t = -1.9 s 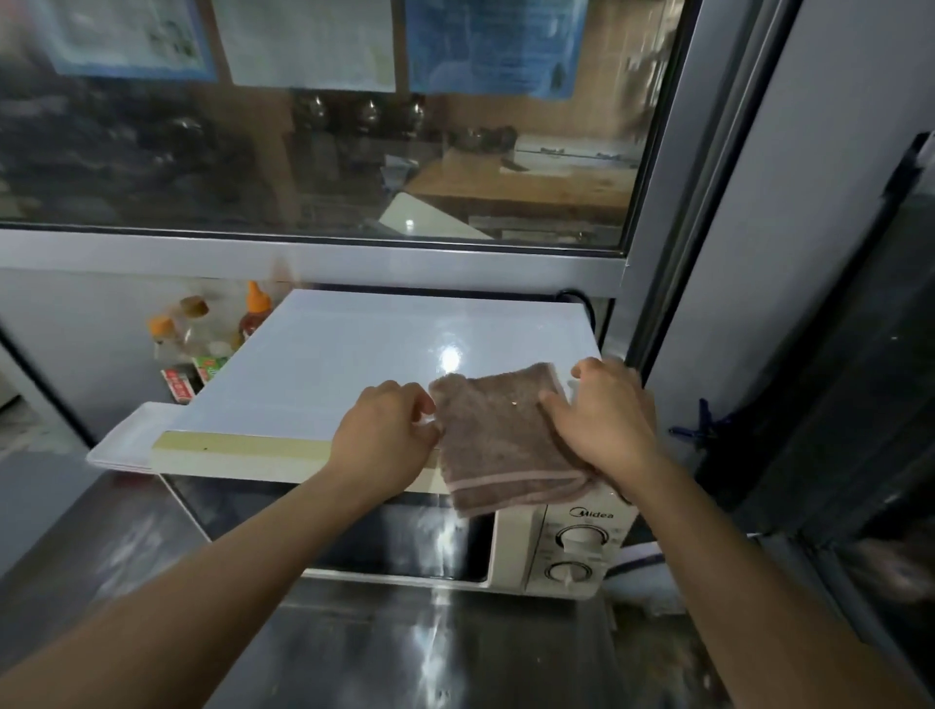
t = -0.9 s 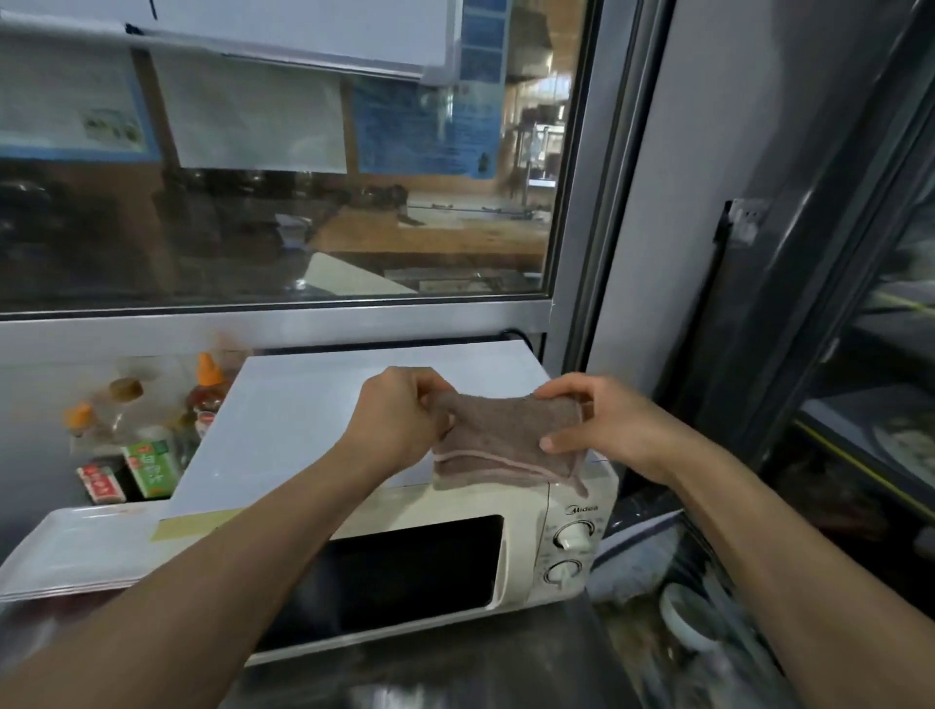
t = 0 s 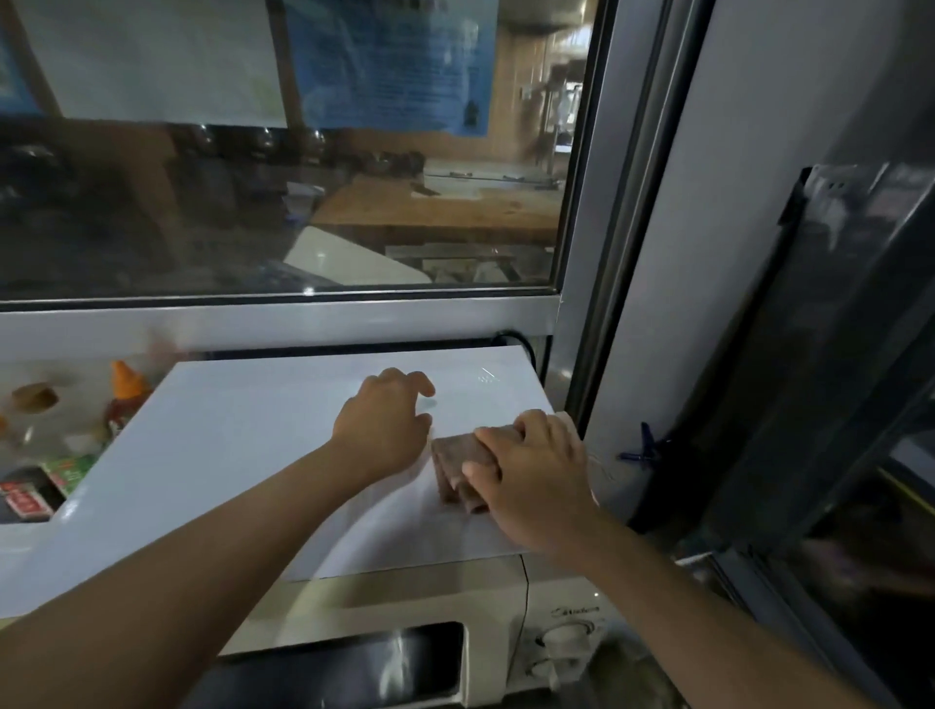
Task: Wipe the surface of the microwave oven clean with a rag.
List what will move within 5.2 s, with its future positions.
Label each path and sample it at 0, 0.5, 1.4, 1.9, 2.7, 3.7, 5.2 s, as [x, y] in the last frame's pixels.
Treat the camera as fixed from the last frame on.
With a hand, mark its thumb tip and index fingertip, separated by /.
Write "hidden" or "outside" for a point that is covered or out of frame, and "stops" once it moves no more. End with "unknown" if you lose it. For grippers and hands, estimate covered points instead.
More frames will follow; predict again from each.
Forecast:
brown cleaning rag: [470, 460] [471, 398] [498, 374] [467, 373] [406, 375] [154, 406] [289, 415]
left hand: [424, 408]/[430, 383] [411, 393]/[411, 372] [396, 385]/[396, 367] [353, 387]/[355, 361] [208, 416]/[218, 389] [117, 472]/[104, 416] [171, 491]/[192, 453]
right hand: [473, 446]/[477, 419] [487, 375]/[477, 358] [502, 360]/[492, 351] [473, 360]/[460, 344] [408, 366]/[404, 343] [166, 415]/[140, 395] [293, 420]/[274, 391]

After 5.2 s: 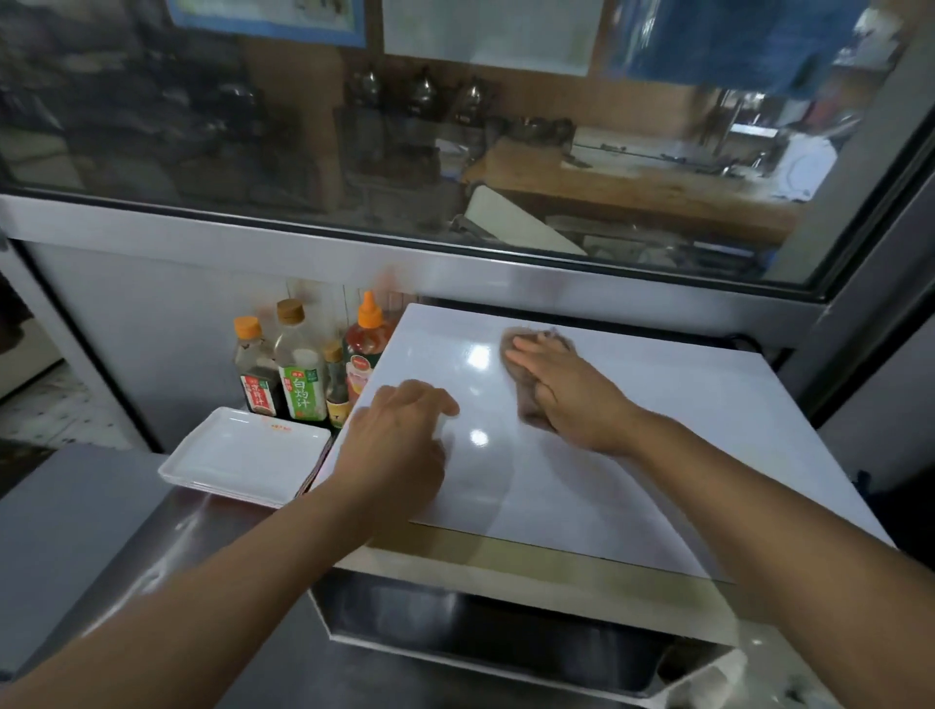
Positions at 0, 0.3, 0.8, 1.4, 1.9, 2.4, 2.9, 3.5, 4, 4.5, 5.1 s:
brown cleaning rag: [526, 377] [599, 424] [700, 470] [834, 516] [839, 530] [640, 536] [683, 550] [579, 535] [321, 477] [370, 372] [452, 511]
left hand: [444, 428]/[459, 396] [474, 437]/[488, 406] [604, 466]/[606, 431] [608, 481]/[608, 452] [614, 487]/[611, 459] [516, 517]/[525, 483] [413, 521]/[417, 483] [346, 519]/[346, 460] [241, 510]/[253, 441] [239, 513]/[247, 447] [290, 535]/[308, 468]
right hand: [534, 384]/[511, 350] [610, 425]/[572, 395] [724, 481]/[679, 440] [856, 535]/[808, 465] [857, 542]/[823, 473] [629, 558]/[631, 470] [658, 619]/[671, 494] [557, 595]/[582, 474] [298, 555]/[288, 486] [351, 384]/[358, 372] [432, 578]/[450, 479]

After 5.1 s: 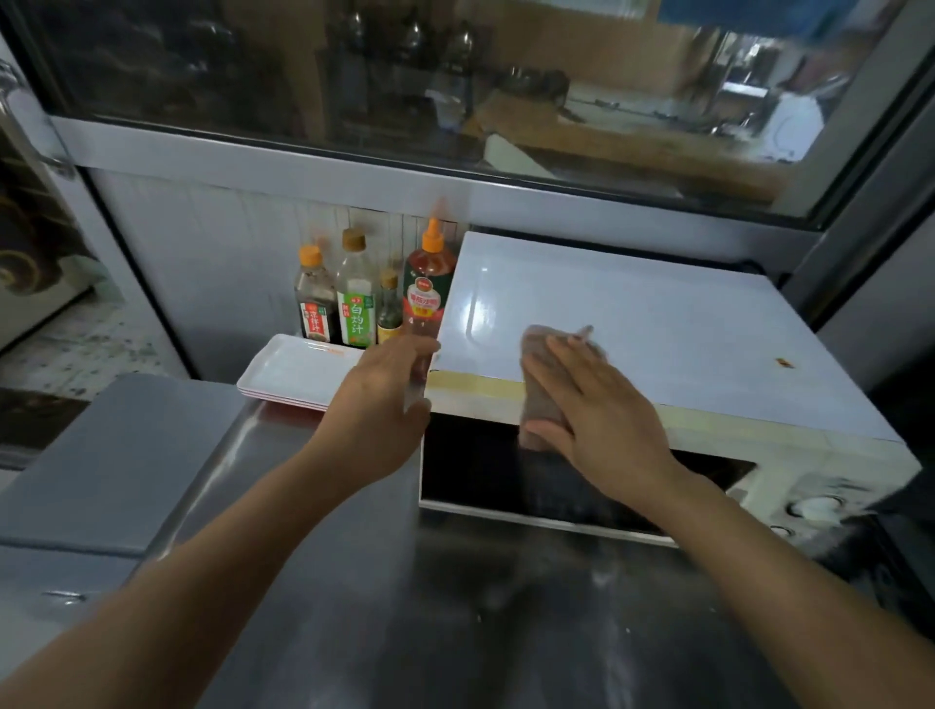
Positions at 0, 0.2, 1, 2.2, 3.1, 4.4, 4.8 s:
brown cleaning rag: [542, 380] [624, 396] [724, 420] [903, 460] [875, 465] [820, 493] [828, 491]
left hand: [426, 392]/[437, 342] [424, 408]/[451, 368] [537, 427]/[566, 385] [710, 472]/[741, 421] [690, 472]/[739, 421] [688, 477]/[740, 424] [682, 500]/[730, 434]
right hand: [530, 428]/[537, 359] [605, 430]/[621, 365] [700, 455]/[722, 387] [902, 470]/[914, 409] [847, 480]/[892, 437] [819, 512]/[834, 501] [837, 506]/[856, 492]

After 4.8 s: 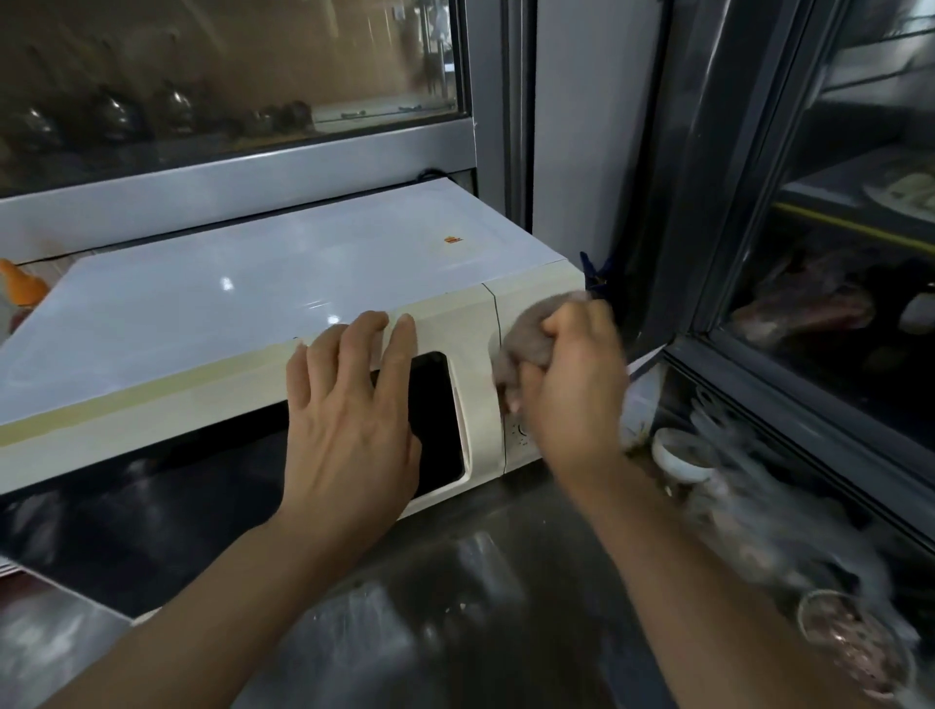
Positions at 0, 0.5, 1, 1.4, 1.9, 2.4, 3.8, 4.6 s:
brown cleaning rag: [529, 342] [497, 327] [485, 408] [483, 406] [486, 457] [501, 421] [545, 334] [557, 459]
left hand: [381, 436]/[391, 333] [366, 432]/[383, 336] [364, 421]/[372, 333] [371, 407]/[370, 326] [369, 429]/[370, 335] [399, 408]/[410, 322] stops
right hand: [544, 352]/[549, 329] [488, 333]/[507, 303] [478, 422]/[491, 397] [453, 409]/[489, 404] [463, 447]/[491, 440] [514, 442]/[514, 391] [525, 330]/[549, 319] [559, 434]/[575, 433]

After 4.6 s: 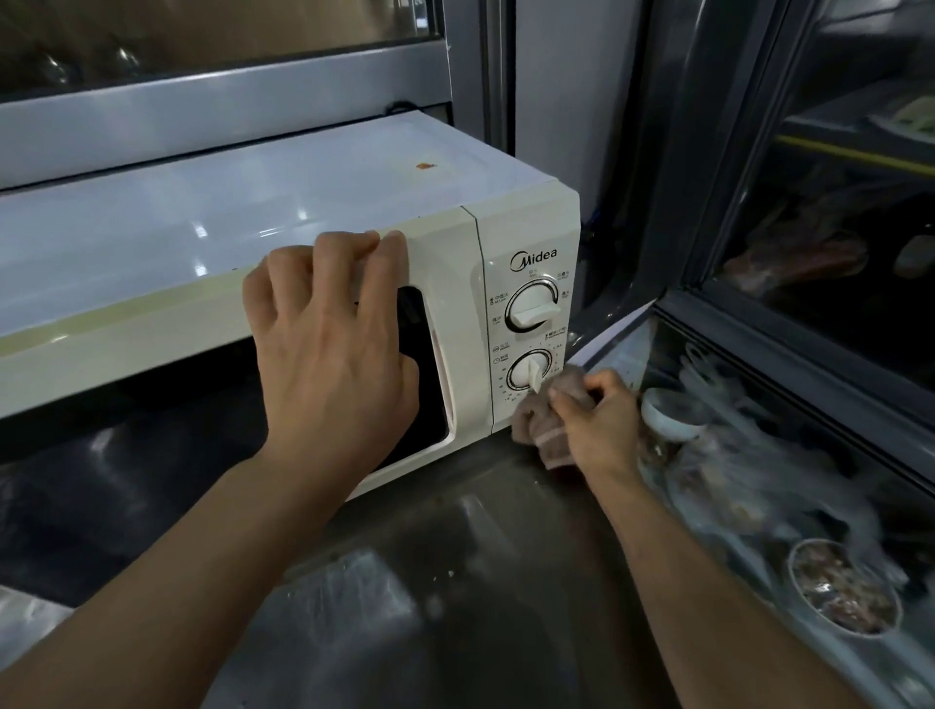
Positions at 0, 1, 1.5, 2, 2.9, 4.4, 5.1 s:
brown cleaning rag: [549, 415] [503, 359] [500, 399] [499, 379] [502, 441] [474, 411] [455, 448]
left hand: [367, 350]/[374, 254] [372, 346]/[374, 248] [369, 350]/[376, 253] [369, 351]/[376, 255] [362, 346]/[371, 245] [282, 363]/[315, 240] [210, 413]/[215, 291]
right hand: [551, 389]/[568, 386] [508, 354]/[514, 330] [512, 408]/[513, 376] [509, 378]/[510, 344] [526, 432]/[524, 422] [475, 410]/[493, 391] [456, 432]/[485, 427]

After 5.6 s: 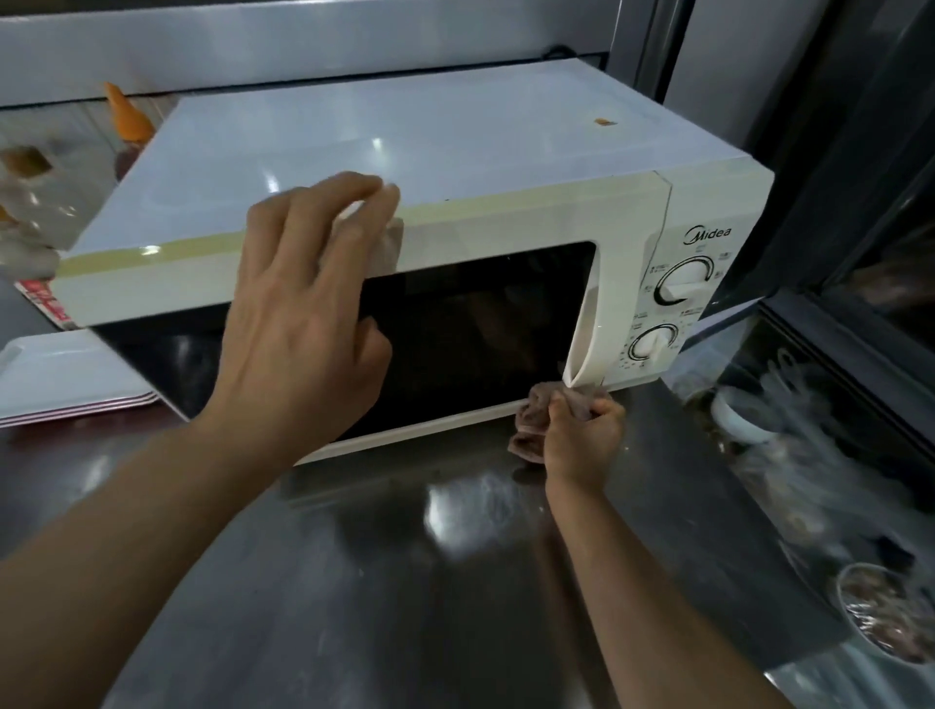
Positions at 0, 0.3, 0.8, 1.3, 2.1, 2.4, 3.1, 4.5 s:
brown cleaning rag: [544, 417] [484, 431] [489, 429] [455, 437] [213, 513] [131, 431] [234, 461] [213, 358]
left hand: [345, 316]/[367, 194] [240, 345]/[232, 232] [222, 349]/[217, 227] [100, 347]/[98, 250] [8, 333]/[74, 236] outside/[30, 239] [9, 349]/[71, 237] [46, 352]/[108, 272]
right hand: [559, 395]/[579, 398] [509, 419]/[516, 408] [502, 415]/[511, 413] [473, 422]/[487, 417] [248, 481]/[246, 476] [133, 415]/[150, 407] [212, 466]/[229, 463] [220, 378]/[203, 349]

